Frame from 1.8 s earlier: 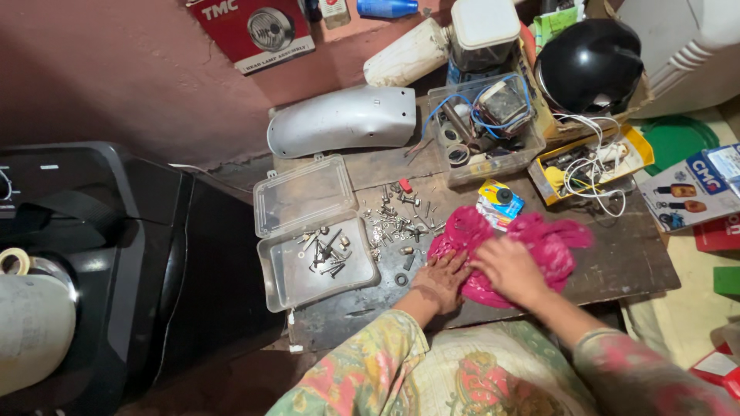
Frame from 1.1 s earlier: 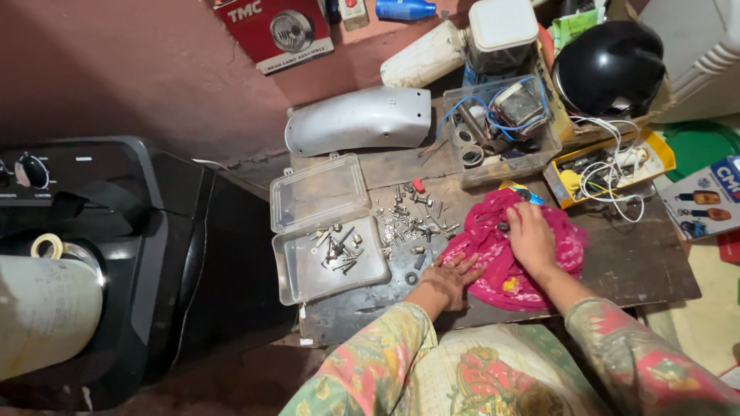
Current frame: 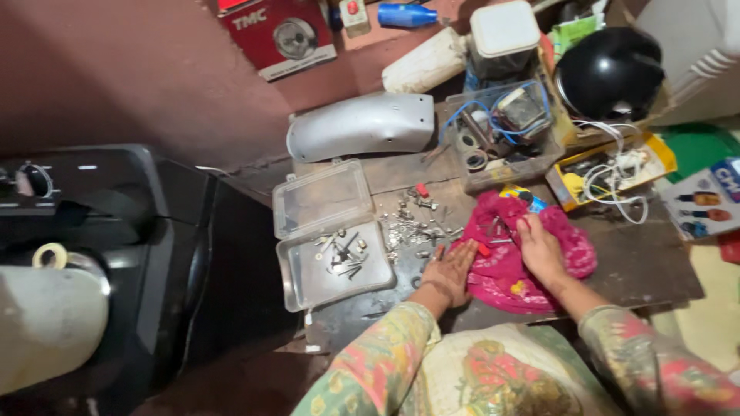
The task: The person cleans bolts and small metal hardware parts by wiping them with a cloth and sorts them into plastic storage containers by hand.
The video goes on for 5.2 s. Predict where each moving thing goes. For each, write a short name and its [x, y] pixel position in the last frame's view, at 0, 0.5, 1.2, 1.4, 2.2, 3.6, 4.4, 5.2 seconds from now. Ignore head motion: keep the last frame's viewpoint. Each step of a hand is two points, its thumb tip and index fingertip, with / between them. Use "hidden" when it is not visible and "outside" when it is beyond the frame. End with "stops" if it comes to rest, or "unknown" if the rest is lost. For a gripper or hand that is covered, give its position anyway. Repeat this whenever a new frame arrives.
small red plastic part: [483, 250] [483, 250] [483, 250] [484, 261] [356, 246] [341, 266] stops
handful of dark bolts and hardware: [501, 229] [501, 229] [501, 229] [501, 229] [493, 230] [519, 229] [385, 242] [353, 249]
left hand: [474, 293]/[475, 242] [479, 287]/[474, 238] [486, 276]/[474, 238] [486, 264]/[479, 243] [362, 242]/[347, 237] [468, 219]/[464, 214] [378, 235]/[384, 228] [427, 232]/[430, 224]
right hand: [514, 232]/[515, 213] [506, 263]/[498, 237] [537, 215]/[539, 215] [537, 219]/[538, 204] [483, 242]/[489, 211] [520, 245]/[513, 226] [392, 244]/[382, 224] [522, 238]/[519, 229]

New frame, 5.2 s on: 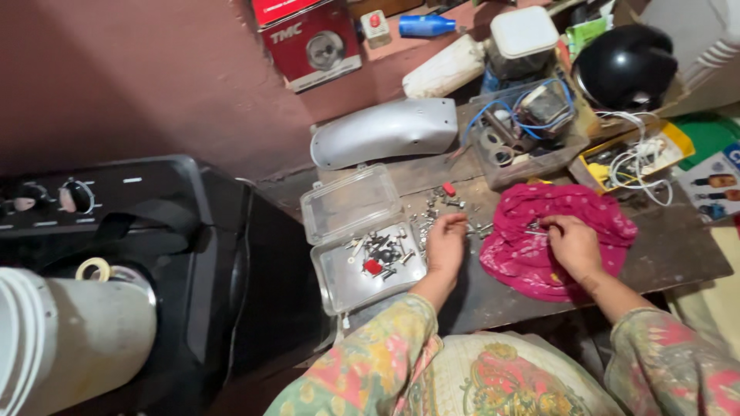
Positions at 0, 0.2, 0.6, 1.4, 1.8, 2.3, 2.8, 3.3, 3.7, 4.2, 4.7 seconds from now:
pink patterned cloth: [555, 240] [562, 240] [571, 239] [563, 234] [552, 234] stops
handful of silver bolts: [535, 228] [541, 229] [552, 229] [575, 228] [526, 233] [502, 240] [409, 262] hidden hidden hidden hidden
handful of small nuts and screws: [436, 226] [436, 226] [436, 226] [436, 226] [436, 226] [436, 226] [436, 226] [436, 226] [437, 228] [437, 230] [494, 202]
left hand: [459, 226]/[462, 218] [517, 227]/[494, 213] [552, 218]/[529, 221] [490, 211]/[492, 207] [513, 212]/[534, 210] [491, 218]/[514, 215] [401, 241]/[410, 243] [375, 252]/[375, 249] [368, 265]/[368, 260] [364, 253]/[366, 249] [392, 246]/[393, 242]
right hand: [551, 226]/[547, 218] [552, 235]/[553, 215] [571, 223]/[561, 217] [582, 218]/[560, 214] [592, 209]/[586, 206] [613, 213]/[616, 210] [459, 234]/[458, 225] [427, 257]/[439, 219] [415, 238]/[410, 209] [420, 236]/[428, 230] [481, 200]/[490, 205]

